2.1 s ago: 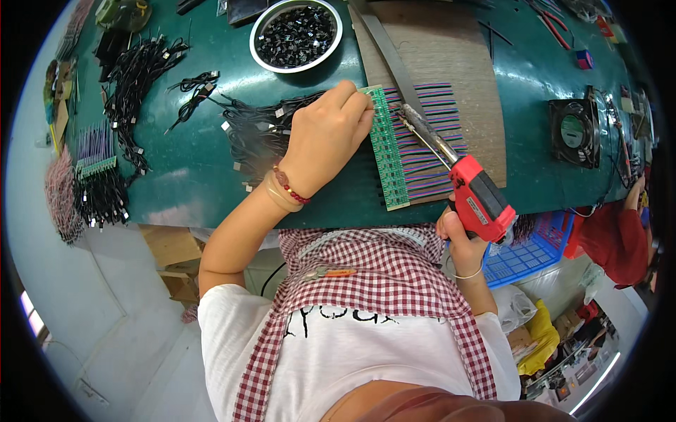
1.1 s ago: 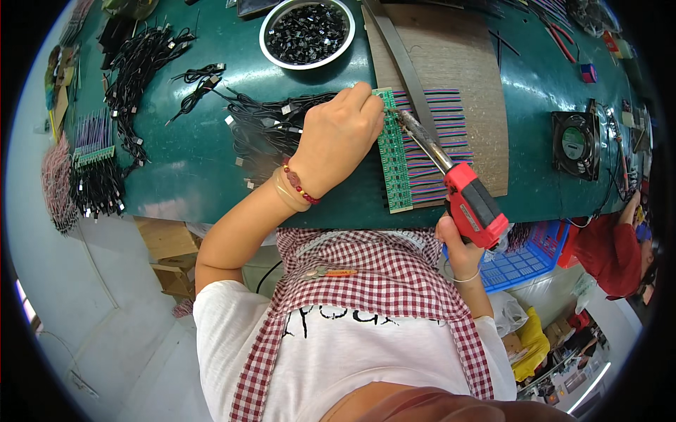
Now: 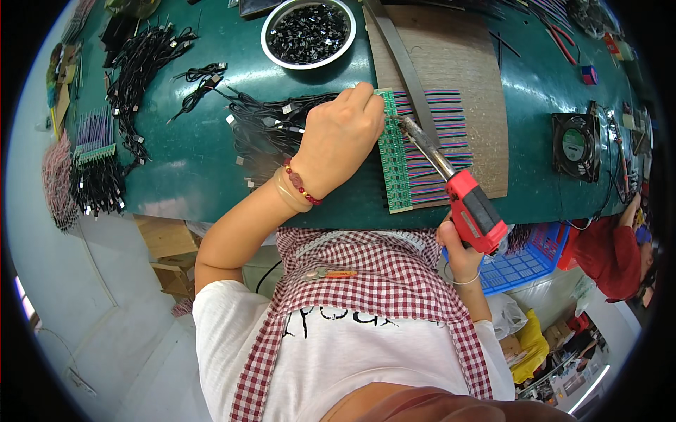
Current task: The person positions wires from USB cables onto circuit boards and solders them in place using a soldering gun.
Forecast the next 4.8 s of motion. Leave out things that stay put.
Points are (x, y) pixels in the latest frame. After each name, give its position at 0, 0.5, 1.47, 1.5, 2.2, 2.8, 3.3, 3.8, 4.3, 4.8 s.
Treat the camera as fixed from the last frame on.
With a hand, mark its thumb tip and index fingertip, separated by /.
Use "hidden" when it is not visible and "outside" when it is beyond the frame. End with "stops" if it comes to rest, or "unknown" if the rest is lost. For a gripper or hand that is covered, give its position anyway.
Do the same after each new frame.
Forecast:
red soldering gun: (467, 202) (483, 199) (491, 172) (492, 174) (492, 171) (467, 165) (471, 191) (479, 196) (437, 190) (337, 170)
black bundled USB cable: (302, 105) (305, 101) (318, 100) stops
black bundled USB cable: hidden hidden hidden hidden hidden hidden hidden hidden (354, 227) (286, 206)
left hand: (376, 115)/(374, 112) (380, 112)/(378, 108) (303, 175)/(306, 164) (297, 167)/(299, 158) (262, 101)/(264, 92) (388, 186)/(380, 179) (250, 94)/(245, 96) (194, 78)/(208, 97) (367, 223)/(371, 208) (305, 197)/(304, 198)
right hand: (442, 225)/(450, 207) (452, 222)/(462, 199) (464, 199)/(468, 185) (465, 201)/(468, 188) (467, 205)/(456, 200) (419, 213)/(457, 167) (426, 225)/(472, 188) (429, 234)/(464, 190) (389, 231)/(429, 187) (333, 212)/(345, 184)

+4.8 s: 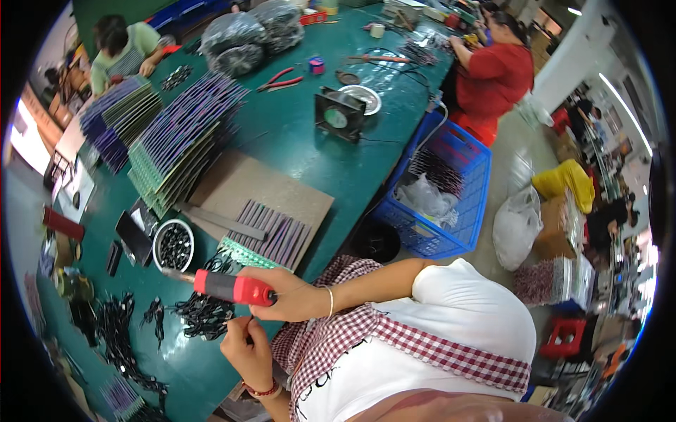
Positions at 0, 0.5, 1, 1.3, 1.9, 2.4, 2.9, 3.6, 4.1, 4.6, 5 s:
red soldering gun: (230, 287) (236, 212) (236, 211) (238, 208) (247, 209) (247, 209) (306, 192) (337, 221) (339, 217) (339, 222) (339, 226)
black bundled USB cable: (247, 335) (241, 271) (243, 276) (240, 281) (250, 283) (255, 270) (214, 298) stops
left hand: (250, 322)/(250, 323) (242, 268)/(243, 267) (242, 266)/(238, 268) (239, 266)/(245, 271) (253, 266)/(251, 269) (251, 263)/(247, 263) (238, 259)/(233, 259) (242, 254)/(238, 258) stops
right hand: (253, 308)/(241, 289) (245, 249)/(239, 230) (247, 254)/(244, 244) (248, 250)/(242, 239) (255, 252)/(251, 244) (256, 250)/(253, 242) (306, 228)/(301, 211) (342, 250)/(335, 239) (343, 246)/(331, 232) (345, 251)/(335, 237) (343, 254)/(342, 249)

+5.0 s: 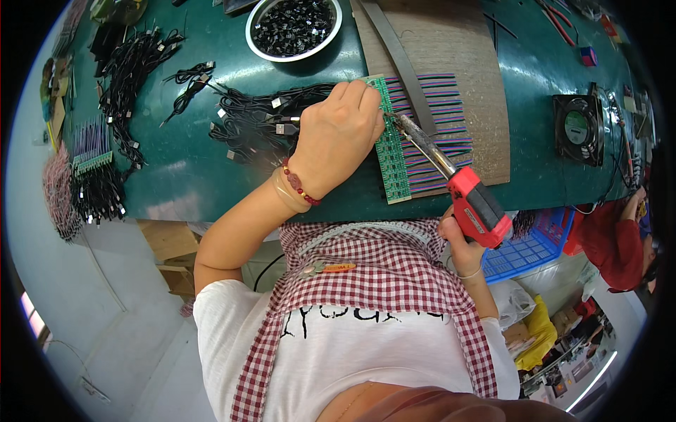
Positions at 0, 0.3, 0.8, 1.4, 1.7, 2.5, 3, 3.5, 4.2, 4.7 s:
red soldering gun: (472, 198) (478, 199) (491, 200) (519, 190) (504, 165) (472, 131) (472, 134) (507, 167) (485, 175) (524, 173)
black bundled USB cable: (295, 126) (295, 126) (307, 122) (324, 116) stops
black bundled USB cable: hidden hidden hidden (240, 145) (300, 170) (364, 186) (384, 185) (366, 143) (373, 196) (366, 130)
left hand: (372, 109)/(368, 110) (372, 109)/(368, 111) (352, 123)/(350, 107) (255, 155)/(245, 153) (321, 157)/(318, 152) (386, 181)/(381, 175) (391, 181)/(393, 178) (381, 143)/(381, 136) (409, 207)/(401, 200) (375, 129)/(373, 123)
right hand: (445, 220)/(449, 213) (448, 222)/(456, 199) (458, 219)/(466, 194) (485, 207)/(487, 178) (453, 192)/(466, 154) (427, 179)/(432, 160) (416, 180)/(422, 167) (459, 190)/(477, 155) (420, 198)/(424, 186) (468, 190)/(488, 158)

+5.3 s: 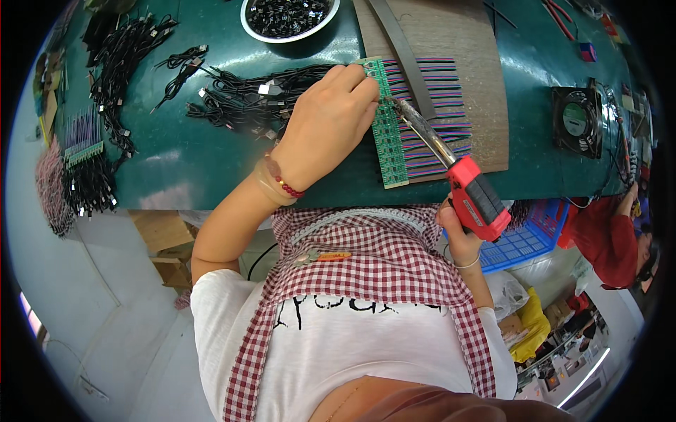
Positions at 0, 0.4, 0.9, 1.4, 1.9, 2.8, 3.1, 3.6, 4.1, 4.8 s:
red soldering gun: (471, 189) (467, 192) (472, 198) (470, 198) (486, 197) (526, 179) (528, 175) (475, 117) (486, 115) (480, 116)
black bundled USB cable: hidden hidden hidden hidden hidden (222, 115) (261, 132) (364, 163) (385, 172) (382, 166)
left hand: (372, 105)/(369, 98) (373, 102)/(370, 96) (373, 102)/(370, 95) (373, 100)/(372, 94) (364, 110)/(369, 99) (201, 98)/(207, 94) (247, 105)/(250, 105) (399, 159)/(389, 152) (402, 170)/(401, 176) (400, 163)/(398, 173)
right hand: (444, 210)/(448, 194) (435, 211)/(443, 202) (444, 214)/(452, 192) (437, 217)/(443, 208) (450, 210)/(459, 185) (492, 189)/(497, 162) (492, 188)/(498, 159) (416, 153)/(424, 135) (425, 168)/(434, 127) (422, 161)/(426, 146)

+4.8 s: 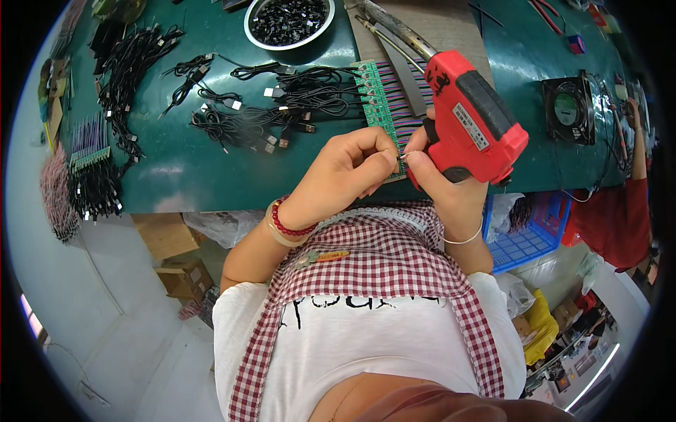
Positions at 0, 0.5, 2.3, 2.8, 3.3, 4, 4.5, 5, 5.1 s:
red soldering gun: (465, 108) (462, 108) (475, 194) (472, 191) (481, 194) (468, 198) (468, 200) (485, 199) (485, 199)
black bundled USB cable: (375, 161) (391, 161) (282, 129) (282, 128) (283, 128) (280, 109) stops
left hand: (393, 158)/(391, 168) (390, 159)/(388, 152) (364, 112)/(363, 108) stops
right hand: (412, 154)/(416, 140) (411, 157)/(427, 114) (443, 214)/(448, 197) (443, 212)/(447, 200) (450, 213)/(458, 185) (439, 218)/(444, 207) (439, 220)/(445, 208) (452, 214)/(461, 187) (453, 213)/(461, 186)

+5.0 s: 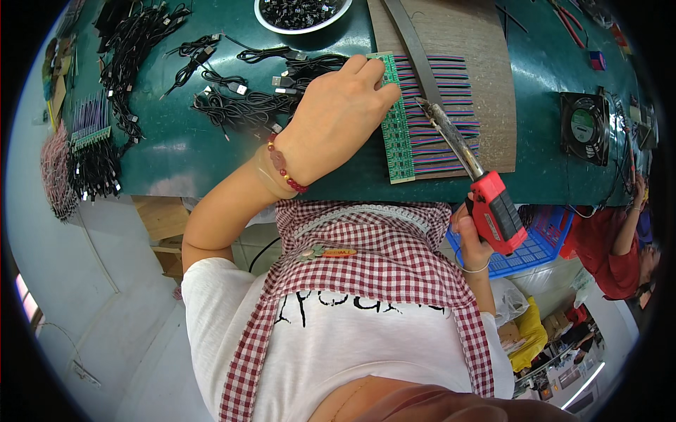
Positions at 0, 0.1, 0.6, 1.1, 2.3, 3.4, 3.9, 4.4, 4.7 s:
red soldering gun: (493, 206) (494, 206) (515, 200) (526, 189) (543, 181) (479, 117) (474, 132) (473, 135) (477, 121)
black bundled USB cable: (290, 92) (291, 91) (329, 111) stops
black bundled USB cable: hidden hidden hidden (248, 119) (331, 143) (301, 153) stops
left hand: (379, 107)/(379, 98) (380, 107)/(380, 98) (311, 94)/(314, 75) (244, 111)/(240, 103) (338, 198)/(341, 172) (384, 162)/(376, 168) (389, 178)/(385, 179) (390, 181)/(391, 175) (384, 163)/(385, 158)
right hand: (458, 218)/(471, 191) (459, 217)/(471, 190) (479, 207)/(490, 183) (491, 198)/(500, 172) (513, 190)/(514, 159) (410, 163)/(438, 114) (416, 178)/(420, 165) (419, 167)/(419, 156) (421, 167)/(442, 123)

